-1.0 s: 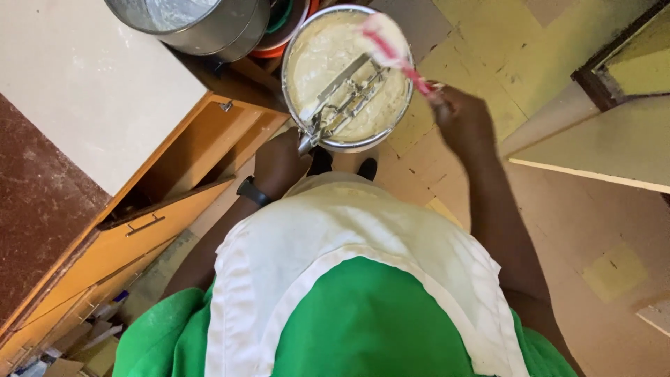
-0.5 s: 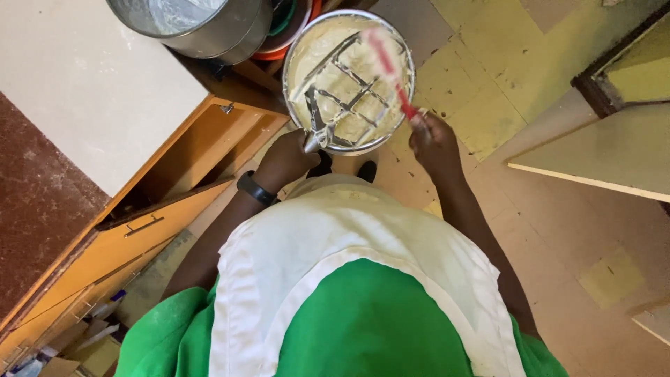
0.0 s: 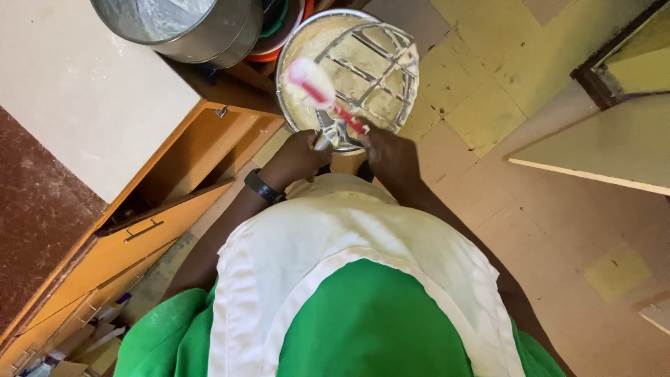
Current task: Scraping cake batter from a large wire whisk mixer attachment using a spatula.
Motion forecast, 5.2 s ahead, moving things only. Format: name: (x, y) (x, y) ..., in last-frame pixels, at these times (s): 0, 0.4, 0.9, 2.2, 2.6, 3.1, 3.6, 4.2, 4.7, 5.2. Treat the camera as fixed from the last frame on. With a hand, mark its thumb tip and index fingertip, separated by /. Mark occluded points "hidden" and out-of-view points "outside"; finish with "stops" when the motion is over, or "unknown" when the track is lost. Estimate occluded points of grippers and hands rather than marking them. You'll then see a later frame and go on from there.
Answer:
metal mixer paddle attachment: (361, 80) (345, 65) (345, 52) (333, 58) (331, 62) (332, 65) (330, 68) (329, 76) (334, 75) (320, 70)
red-handled spatula: (333, 105) (412, 116) (396, 128) (401, 102) (382, 127) (379, 137) (401, 112) (398, 111) (453, 92) (387, 125)
left hand: (332, 154)/(324, 153) (320, 139)/(314, 136) (315, 139)/(311, 134) (327, 125)/(324, 125) (316, 133)/(312, 131) (310, 141)/(306, 133) (305, 148)/(300, 144) (306, 153)/(300, 148) (306, 151)/(303, 153) (313, 155)/(308, 157)
right hand: (366, 136)/(363, 124) (428, 145)/(423, 140) (420, 151)/(414, 148) (417, 142)/(416, 133) (404, 153)/(403, 141) (411, 160)/(406, 157) (426, 137)/(421, 144) (413, 127)/(402, 121) (459, 129)/(447, 113) (413, 151)/(403, 147)

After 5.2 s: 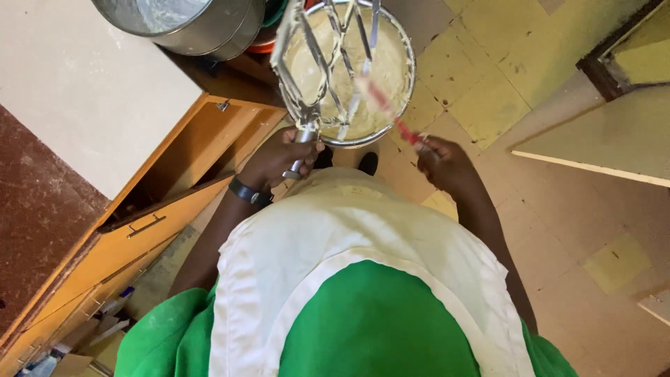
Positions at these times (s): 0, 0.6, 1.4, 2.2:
metal mixer paddle attachment: (327, 61) (315, 56) (305, 43) (310, 37)
red-handled spatula: (394, 117) (368, 104) (381, 101) (372, 122)
left hand: (319, 148)/(314, 151) (312, 150)/(306, 153) (322, 128)/(314, 134) (327, 128)/(315, 132)
right hand: (421, 145)/(410, 141) (405, 134)/(396, 126) (415, 131)/(409, 112) (405, 144)/(403, 134)

